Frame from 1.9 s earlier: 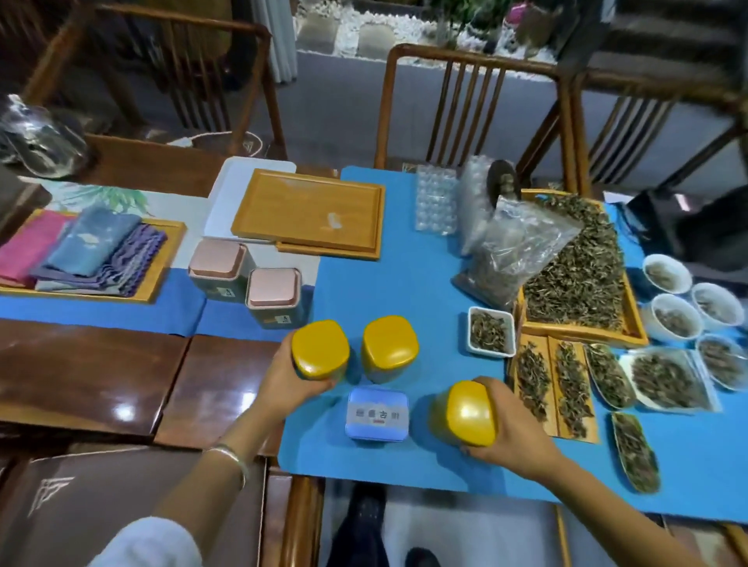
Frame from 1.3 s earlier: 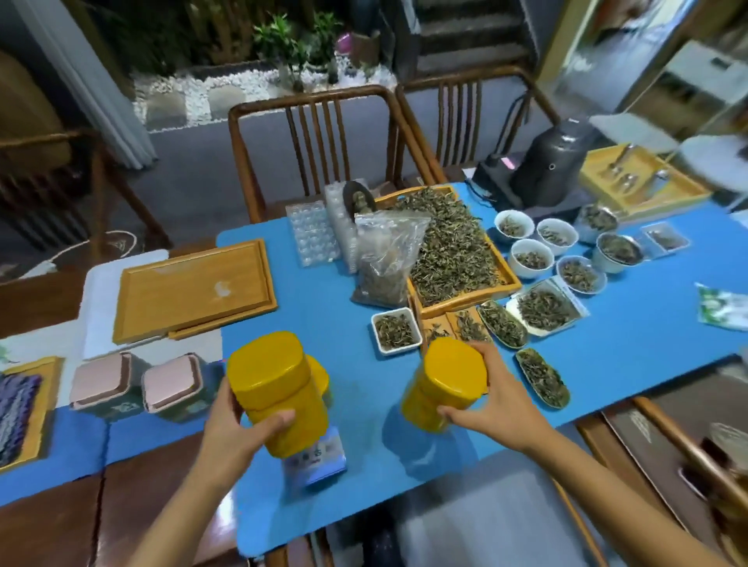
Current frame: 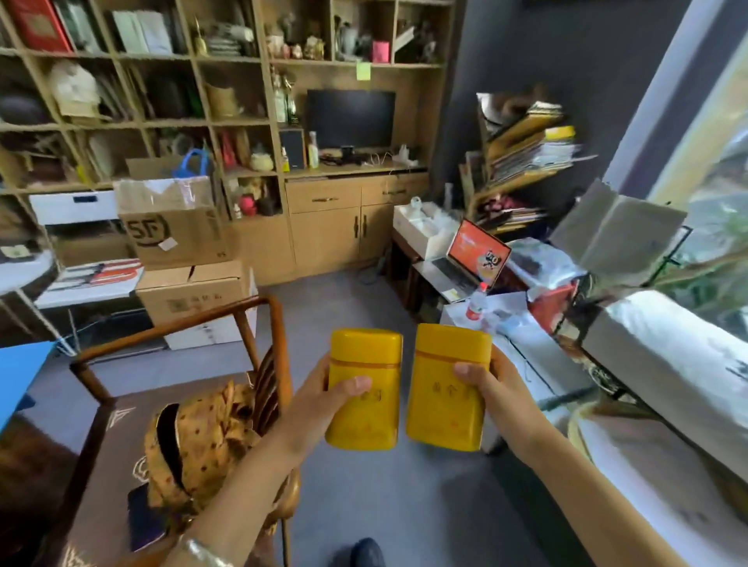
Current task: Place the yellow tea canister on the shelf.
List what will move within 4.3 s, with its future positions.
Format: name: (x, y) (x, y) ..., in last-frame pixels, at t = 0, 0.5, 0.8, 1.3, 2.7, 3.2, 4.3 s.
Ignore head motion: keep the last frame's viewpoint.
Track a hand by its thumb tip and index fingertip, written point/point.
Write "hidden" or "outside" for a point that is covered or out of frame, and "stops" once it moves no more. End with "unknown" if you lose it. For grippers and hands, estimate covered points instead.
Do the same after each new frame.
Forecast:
yellow tea canister: (365, 389) (320, 234) (286, 204) (250, 130) (161, 89) (157, 101) (156, 110)
yellow tea canister: (448, 388) (373, 230) (333, 200) (284, 126) (182, 88) (176, 100) (175, 107)
left hand: (371, 386)/(367, 351) (319, 220)/(318, 229) (283, 186)/(279, 193) (244, 114)/(229, 122) (157, 81)/(151, 81) (153, 96)/(148, 93) (160, 118)/(149, 111)
right hand: (454, 369)/(450, 339) (376, 220)/(377, 220) (330, 191)/(332, 191) (283, 118)/(279, 115) (180, 80)/(181, 80) (175, 100)/(180, 92) (178, 117)/(185, 111)

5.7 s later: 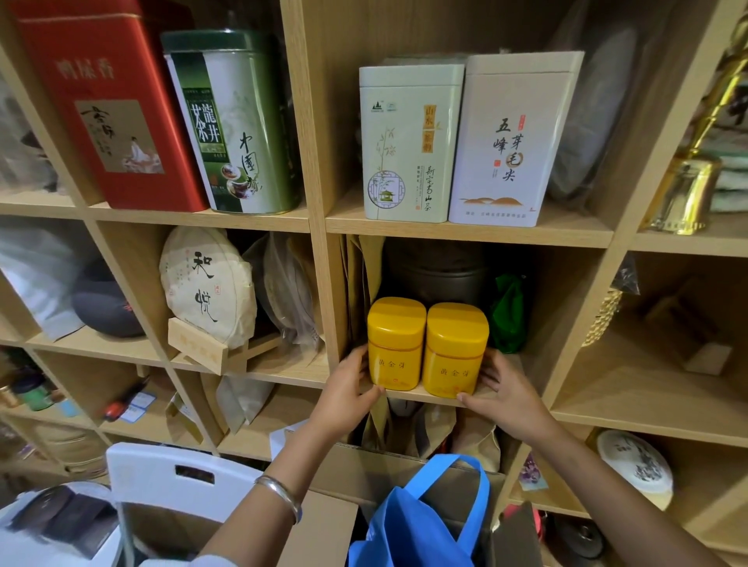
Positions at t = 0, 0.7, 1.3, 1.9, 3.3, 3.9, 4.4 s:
left hand: (386, 386)/(378, 345) (390, 385)/(376, 347) (388, 385)/(376, 346) (403, 382)/(369, 332) (443, 380)/(444, 332) (454, 360)/(465, 309) (464, 356)/(469, 285)
right hand: (454, 398)/(470, 347) (446, 399)/(472, 350) (447, 400)/(472, 349) (395, 334)/(403, 277) (466, 391)/(499, 348) (453, 396)/(470, 355) (454, 400)/(475, 350)

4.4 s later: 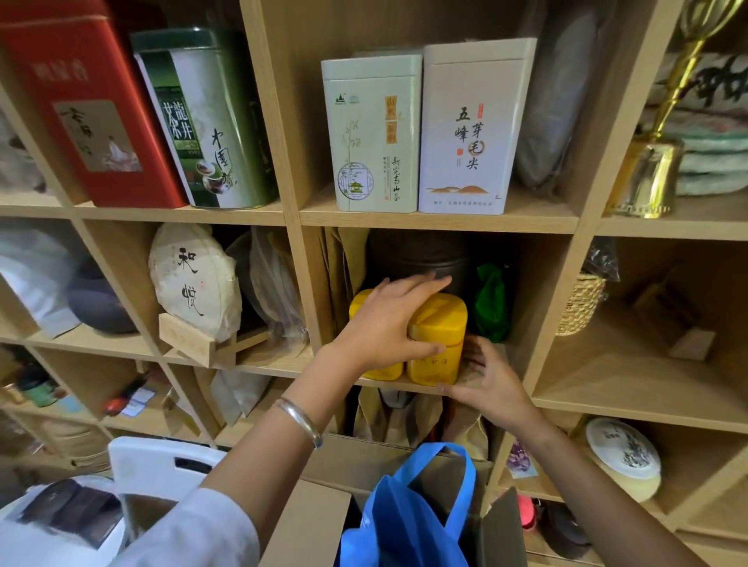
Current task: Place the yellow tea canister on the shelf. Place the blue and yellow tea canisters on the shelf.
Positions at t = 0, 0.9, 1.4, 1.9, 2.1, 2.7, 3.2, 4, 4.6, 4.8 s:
yellow tea canister: (436, 339) (444, 372) stops
left hand: (442, 344)/(447, 275) outside unknown
right hand: (436, 389)/(459, 339) outside unknown

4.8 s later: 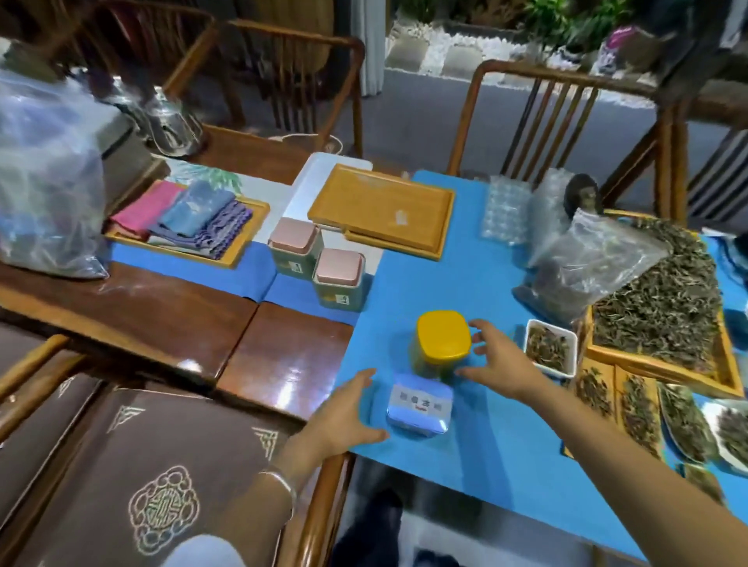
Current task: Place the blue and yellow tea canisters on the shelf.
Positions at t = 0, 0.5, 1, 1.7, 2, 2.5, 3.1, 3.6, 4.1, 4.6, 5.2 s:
yellow tea canister: (441, 344) (440, 340) (548, 366) hidden hidden hidden hidden hidden hidden hidden hidden
blue tea tin: (418, 407) (418, 408) (437, 387) outside hidden hidden hidden hidden hidden hidden hidden
left hand: (388, 436)/(373, 367) (412, 433)/(406, 384) (439, 419)/(423, 376) outside unknown
right hand: (457, 377)/(467, 327) (441, 371)/(444, 316) (531, 387)/(567, 342) unknown

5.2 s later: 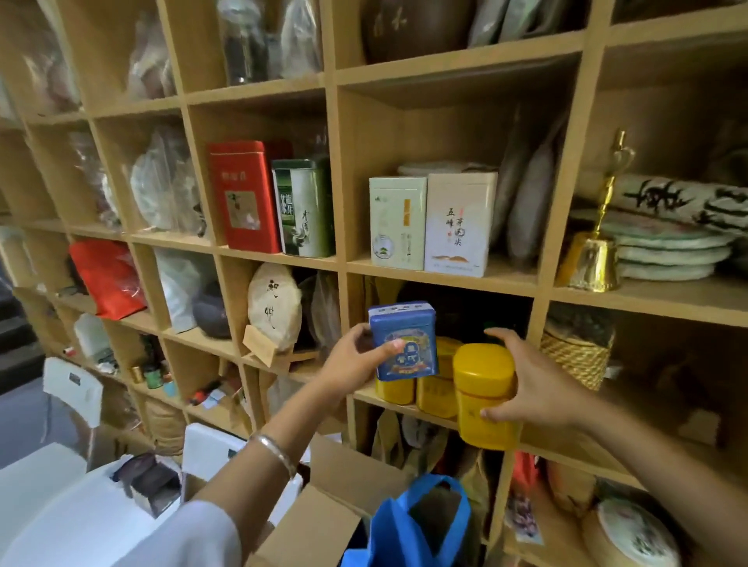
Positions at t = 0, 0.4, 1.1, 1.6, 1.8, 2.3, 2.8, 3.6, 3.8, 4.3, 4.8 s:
yellow tea canister: (486, 395) (488, 393) (469, 394) (478, 394) (480, 395) (476, 393) (477, 390) stops
blue tea tin: (403, 341) (430, 322) stops
left hand: (400, 346)/(389, 329) (427, 329)/(422, 311) (421, 328)/(417, 303) (415, 339)/(406, 297) (402, 334)/(378, 291) (456, 437)/(453, 432) (469, 435)/(458, 423) (477, 435)/(486, 437) (438, 433)/(447, 448) (464, 430)/(479, 439) (473, 426)/(480, 432)
right hand: (477, 413)/(482, 330) (478, 412)/(494, 338) (460, 410)/(473, 341) (479, 413)/(484, 347) (483, 412)/(485, 352) (472, 405)/(483, 353) (476, 402)/(480, 353) (486, 401)/(493, 364) stops

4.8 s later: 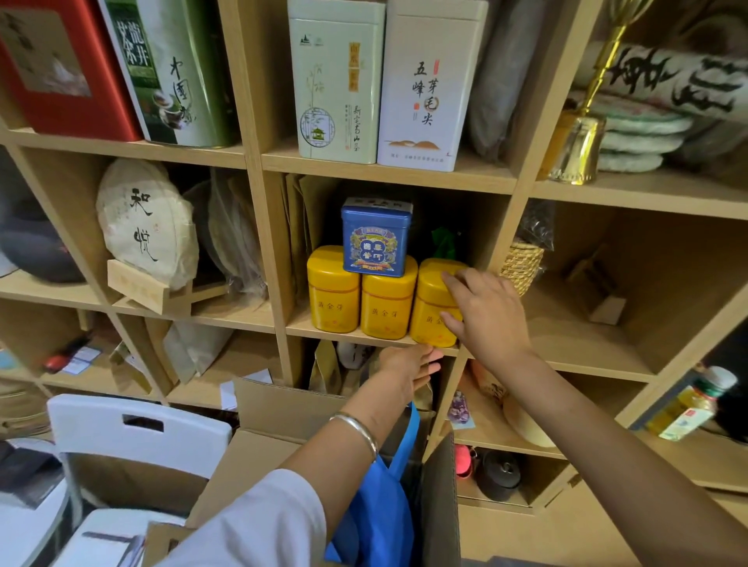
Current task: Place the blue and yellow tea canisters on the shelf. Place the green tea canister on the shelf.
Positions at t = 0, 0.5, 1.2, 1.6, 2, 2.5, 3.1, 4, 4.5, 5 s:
blue tea tin: (375, 236) (375, 236) (375, 238) (389, 239) (392, 240) (394, 241) (394, 241) hidden hidden hidden
left hand: (427, 344)/(436, 349) (429, 344)/(437, 351) (335, 262)/(329, 225) (362, 270)/(362, 230) (363, 267)/(347, 222) (348, 282)/(341, 239) (188, 369)/(173, 330) unknown
right hand: (444, 315)/(449, 275) (444, 314)/(448, 273) (388, 260)/(422, 220) (400, 260)/(421, 222) (400, 264)/(428, 224) (418, 291)/(449, 238) (281, 361)/(278, 305) unknown

